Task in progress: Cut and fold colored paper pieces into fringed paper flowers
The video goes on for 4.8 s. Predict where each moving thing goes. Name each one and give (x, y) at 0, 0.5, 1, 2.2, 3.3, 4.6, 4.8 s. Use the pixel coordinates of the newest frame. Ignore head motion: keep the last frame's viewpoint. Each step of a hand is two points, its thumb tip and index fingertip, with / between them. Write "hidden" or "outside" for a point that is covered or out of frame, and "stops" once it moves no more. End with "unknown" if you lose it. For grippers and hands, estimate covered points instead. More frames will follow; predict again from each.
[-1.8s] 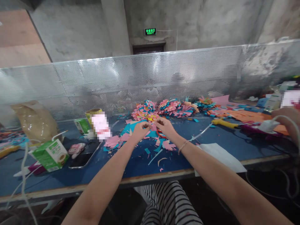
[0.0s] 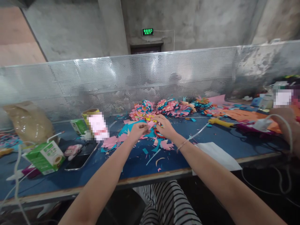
right hand: (157, 124)/(150, 121) (156, 123)/(151, 121) (156, 124)/(151, 122) (153, 126)/(150, 125) (150, 125)/(151, 125) (149, 126)/(151, 127) (149, 127)/(151, 128)

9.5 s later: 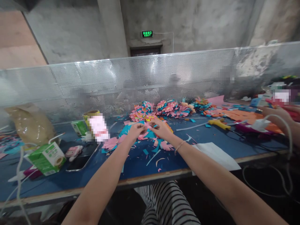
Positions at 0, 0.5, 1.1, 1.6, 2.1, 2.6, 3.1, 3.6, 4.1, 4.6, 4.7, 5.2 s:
left hand: (148, 126)/(145, 128) (150, 127)/(148, 129) (150, 129)/(147, 130) (150, 128)/(148, 131) (151, 129)/(149, 132) (149, 129)/(147, 132) (150, 129)/(148, 134) (149, 130)/(149, 134) (150, 129)/(149, 133) (149, 128)/(147, 132) stops

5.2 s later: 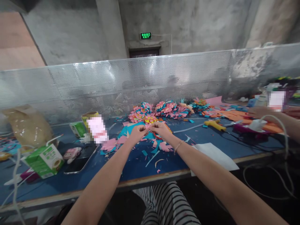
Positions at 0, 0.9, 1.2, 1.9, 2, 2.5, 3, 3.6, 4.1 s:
left hand: (149, 129)/(145, 134) (147, 127)/(145, 126) (147, 126)/(145, 125) (148, 127)/(147, 126) (148, 127)/(147, 126) (150, 128)/(148, 129) stops

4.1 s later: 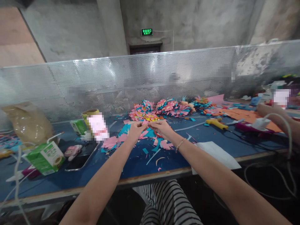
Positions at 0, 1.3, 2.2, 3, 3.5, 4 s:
left hand: (149, 124)/(147, 127) (150, 125)/(148, 126) (149, 124)/(148, 126) (124, 119)/(116, 113) (149, 126)/(147, 127) (151, 126)/(148, 127)

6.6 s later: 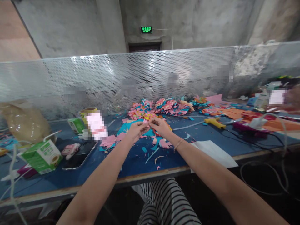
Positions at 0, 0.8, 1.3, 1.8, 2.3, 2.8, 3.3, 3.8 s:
left hand: (150, 124)/(147, 125) (149, 124)/(147, 125) (149, 124)/(147, 125) (149, 125)/(146, 127) (148, 129)/(145, 131) (150, 125)/(143, 127) (151, 128)/(146, 123) (147, 124)/(147, 123)

